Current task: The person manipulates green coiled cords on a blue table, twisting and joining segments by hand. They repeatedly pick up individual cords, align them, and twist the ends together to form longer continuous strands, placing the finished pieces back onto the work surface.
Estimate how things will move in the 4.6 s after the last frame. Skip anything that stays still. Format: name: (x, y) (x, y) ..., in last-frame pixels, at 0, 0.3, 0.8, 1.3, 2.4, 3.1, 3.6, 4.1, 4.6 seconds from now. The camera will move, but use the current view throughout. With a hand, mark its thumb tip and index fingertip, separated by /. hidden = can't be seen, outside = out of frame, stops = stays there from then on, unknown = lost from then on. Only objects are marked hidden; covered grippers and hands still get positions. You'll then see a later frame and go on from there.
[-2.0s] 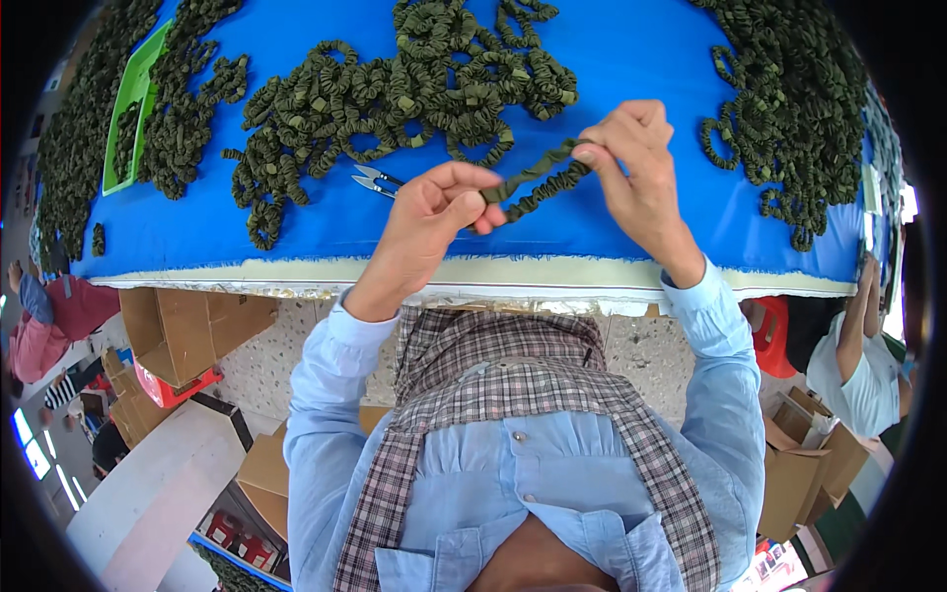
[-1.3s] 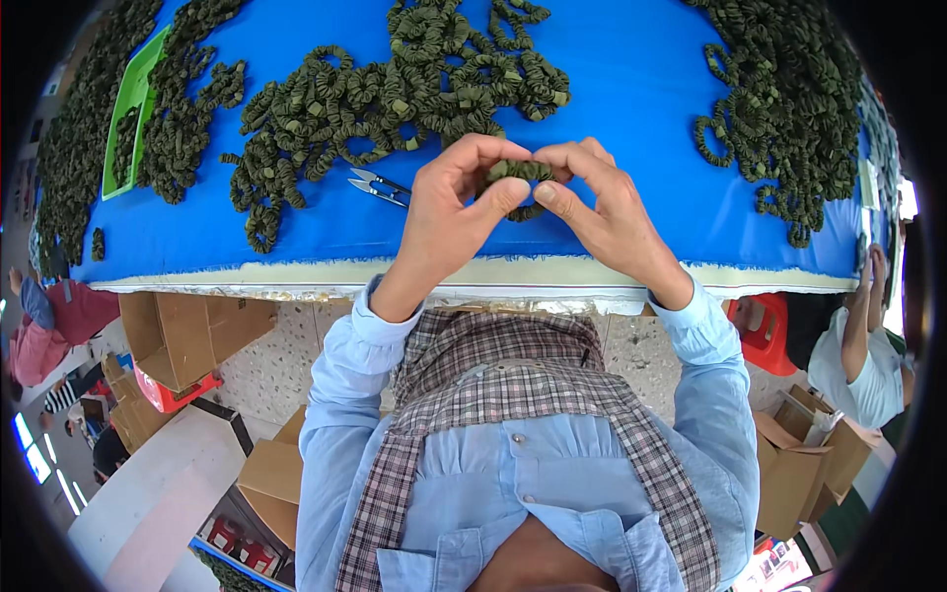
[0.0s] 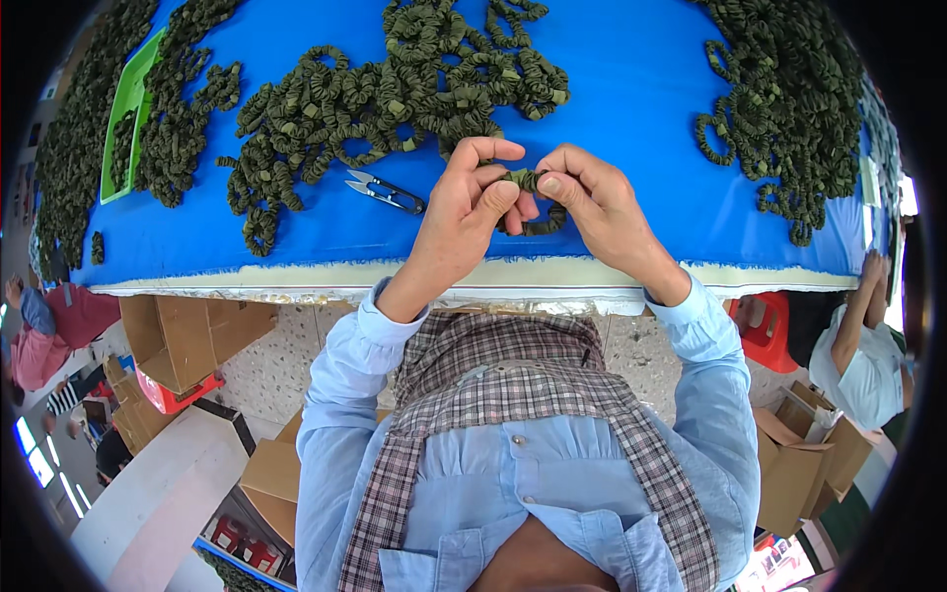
green ruched fabric loop: (533, 201) (525, 199) (520, 209) (522, 198) (528, 203) (525, 198) (535, 192) (515, 191) (523, 200)
left hand: (518, 180)/(517, 156) (470, 170)/(479, 157) (517, 196)/(517, 192) (490, 179)/(501, 164) (478, 188)/(484, 160) (478, 185)/(474, 203) (497, 188)/(500, 193) (500, 178)/(501, 170) (472, 193)/(466, 171)
right hand: (542, 182)/(545, 185) (583, 163)/(562, 180) (554, 177)/(556, 189) (536, 187)/(537, 163) (515, 203)/(508, 193) (534, 198)/(533, 186) (547, 187)/(545, 148) (531, 197)/(528, 136) (568, 167)/(548, 147)

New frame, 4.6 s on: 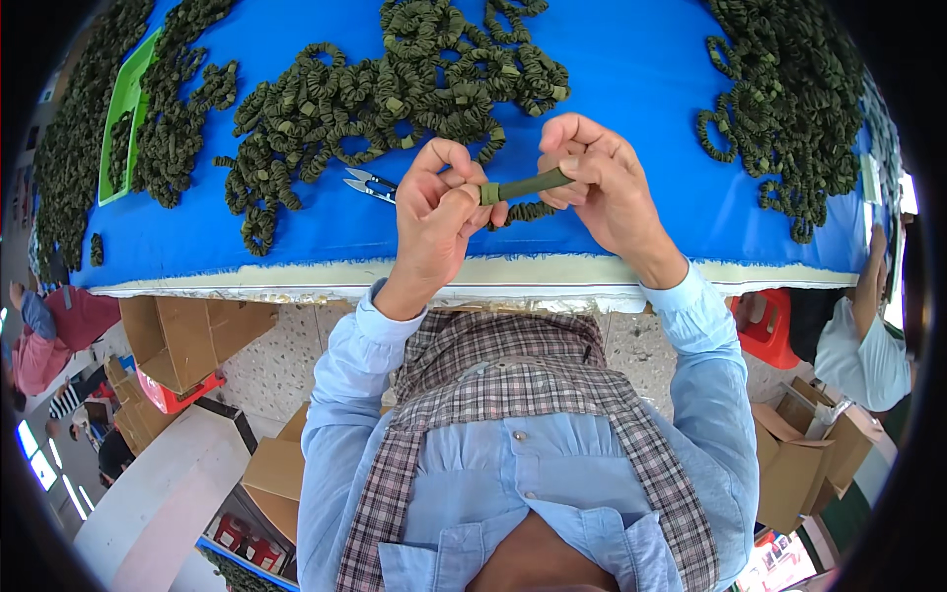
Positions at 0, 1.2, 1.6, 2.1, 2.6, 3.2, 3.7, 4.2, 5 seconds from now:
green ruched fabric loop: (524, 197) (529, 202) (531, 196) (518, 194) (508, 212) (521, 201) (533, 197) (517, 195) (535, 190)
left hand: (472, 191)/(466, 168) (492, 188)/(495, 199) (493, 183)/(495, 199) (453, 182)/(460, 199) (494, 179)/(494, 184) (468, 172)/(460, 184) (498, 181)/(487, 187) (450, 174)/(448, 180) (499, 179)/(495, 200)
right hand: (569, 164)/(549, 143) (547, 151)/(530, 139) (505, 208)/(502, 175) (530, 197)/(529, 177) (524, 209)/(521, 160) (561, 164)/(573, 174) (508, 208)/(509, 188) (536, 194)/(536, 175) (515, 200)/(509, 173)

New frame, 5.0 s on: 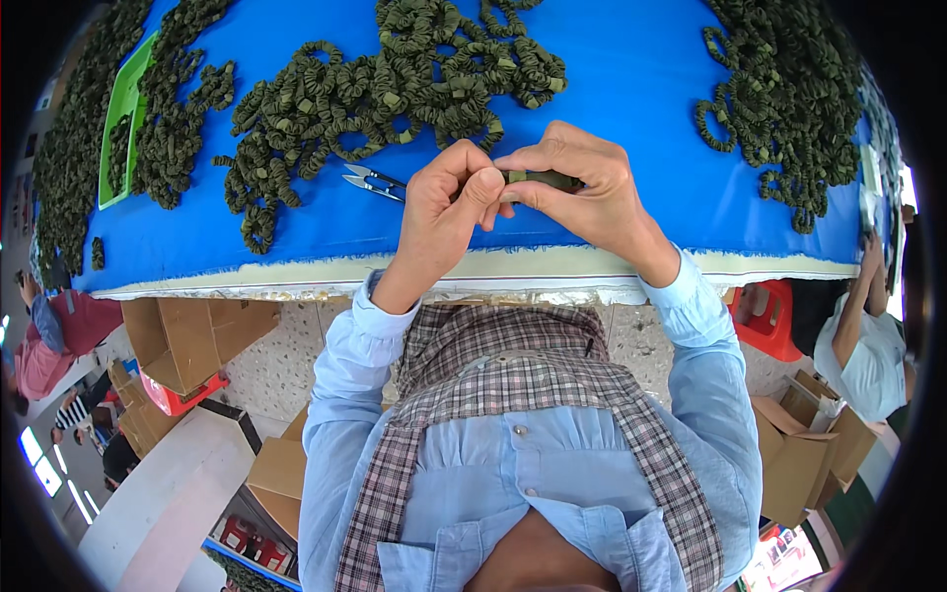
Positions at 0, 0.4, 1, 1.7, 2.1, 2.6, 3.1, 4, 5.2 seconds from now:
green ruched fabric loop: (533, 182) (530, 178) (519, 187) (525, 192) (518, 168) (525, 183) (599, 171) hidden hidden
green ruched fabric loop: hidden hidden hidden hidden hidden outside outside (539, 5) (548, 153)
left hand: (496, 171)/(493, 193) (461, 154)/(477, 179) (482, 162)/(483, 190) (483, 167)/(487, 196) (486, 146)/(502, 164) (544, 175)/(539, 159) (564, 168)/(570, 140) (544, 172)/(551, 158) (528, 141)/(512, 106)
right hand: (514, 192)/(507, 165) (526, 182)/(532, 168) (531, 188)/(524, 143) (518, 191)/(520, 176) (529, 166)/(529, 134) (549, 186)/(571, 195) (631, 174)/(636, 182) (541, 18)/outside (565, 193)/(561, 167)

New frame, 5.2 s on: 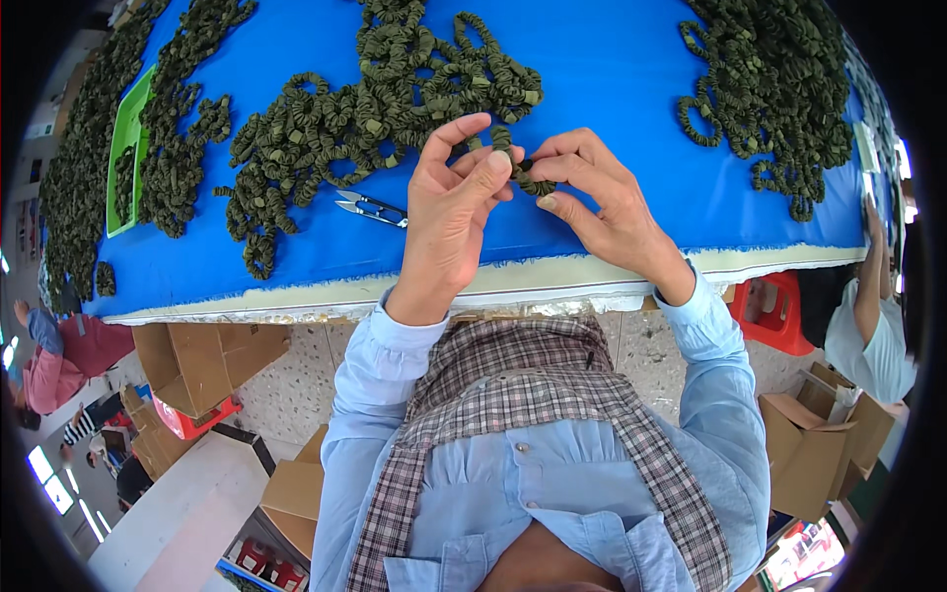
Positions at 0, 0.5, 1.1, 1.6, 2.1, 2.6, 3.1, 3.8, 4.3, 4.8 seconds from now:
green ruched fabric loop: (521, 166) (511, 162) (512, 169) (527, 198) (548, 213) (531, 209) (532, 209) (534, 207) (524, 220) (531, 213)
left hand: (502, 155)/(488, 123) (464, 144)/(463, 124) (479, 159)/(476, 132) (502, 169)/(508, 158) (503, 173)/(518, 171) (555, 200)/(545, 184) (536, 206)/(528, 194) (542, 211)/(534, 203) (506, 226)/(520, 199) (555, 215)/(550, 198)
right hand: (545, 203)/(538, 178) (551, 196)/(558, 183) (542, 194)/(555, 163) (542, 179)/(540, 177) (610, 159)/(601, 179) (562, 172)/(572, 189) (576, 175)/(585, 179) (598, 172)/(612, 185) (550, 219)/(551, 215) (573, 193)/(586, 200)

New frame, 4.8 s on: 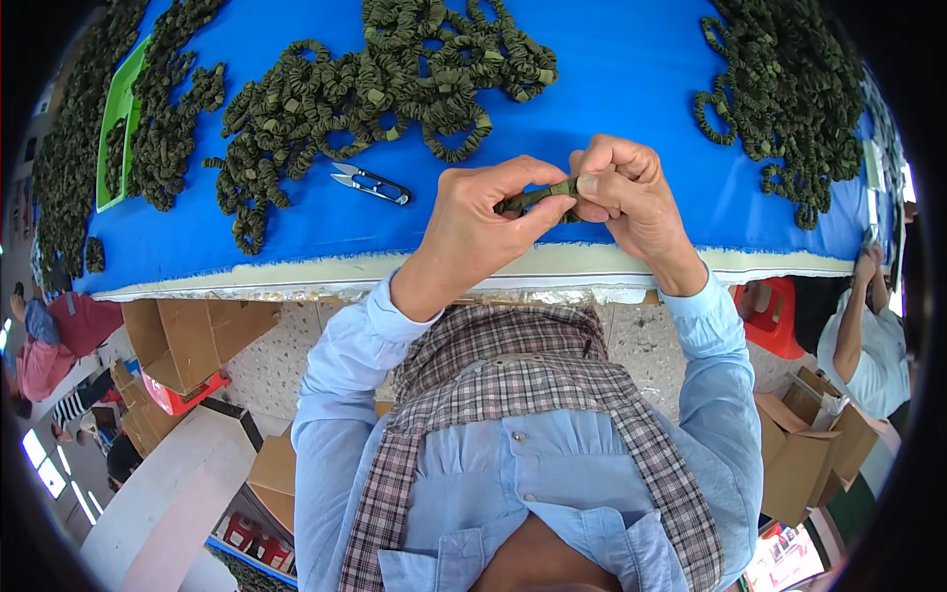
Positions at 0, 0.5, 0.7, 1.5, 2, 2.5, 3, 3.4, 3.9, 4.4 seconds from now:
green ruched fabric loop: (543, 198) (537, 196) (542, 192) (557, 193) (538, 182) (539, 189) (551, 180) (540, 186) (533, 182) (530, 199)
left hand: (565, 201)/(561, 183) (558, 191)/(550, 188) (532, 196)/(529, 190) (538, 163)/(547, 152) (566, 182)/(554, 158) (524, 189)/(520, 177) (540, 175)/(534, 151) (506, 166)/(522, 148) (555, 177)/(548, 164) (542, 202)/(540, 173)
right hand: (586, 180)/(600, 188) (585, 173)/(600, 185) (599, 165)/(613, 177) (576, 155)/(568, 174) (578, 150)/(578, 170) (586, 150)/(590, 166) (574, 152)/(566, 169) (588, 145)/(586, 172) (586, 145)/(590, 176) (548, 183)/(554, 199)

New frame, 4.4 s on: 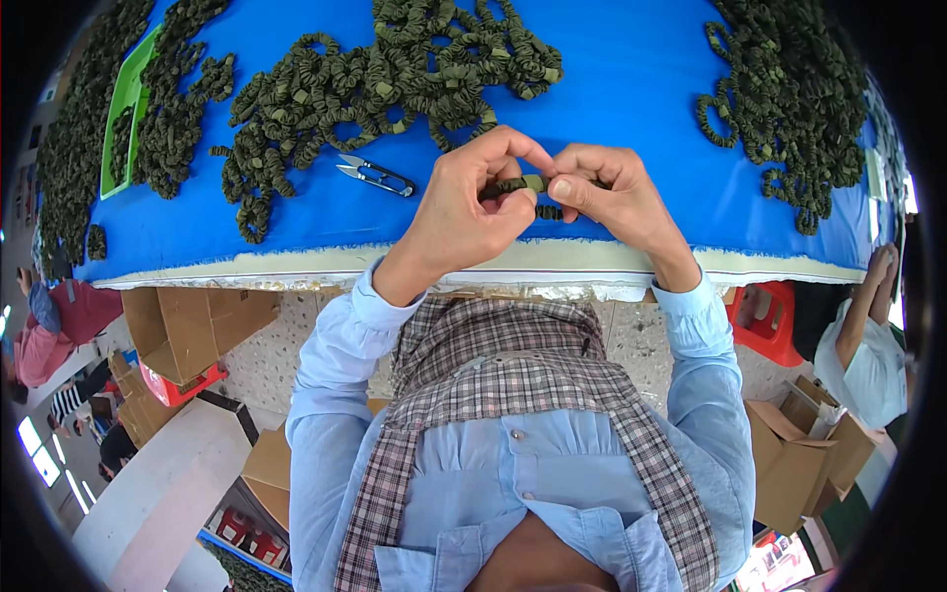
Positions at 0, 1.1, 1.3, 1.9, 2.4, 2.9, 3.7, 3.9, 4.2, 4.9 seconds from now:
green ruched fabric loop: (533, 194) (548, 189) (546, 175) (541, 185) (536, 179) (540, 174) (792, 46) hidden hidden hidden
green ruched fabric loop: (543, 65) (543, 65) (543, 65) (543, 65) (543, 65) (543, 65) (543, 65) (543, 65) (546, 65) (537, 149)
left hand: (545, 196)/(543, 168) (531, 157)/(537, 141) (524, 159)/(537, 141) (524, 164)/(543, 150) (552, 172)/(544, 163) (547, 168)/(547, 157) (533, 158)/(538, 138) (533, 158)/(538, 143) (522, 149)/(530, 130) (509, 142)/(515, 110)
right hand: (551, 177)/(556, 194) (575, 148)/(563, 179) (573, 138)/(557, 164) (577, 141)/(571, 171) (578, 139)/(574, 171) (582, 137)/(574, 164) (792, 78)/(777, 68) (605, 79)/(604, 56) (571, 93)/(567, 70) (576, 173)/(568, 153)

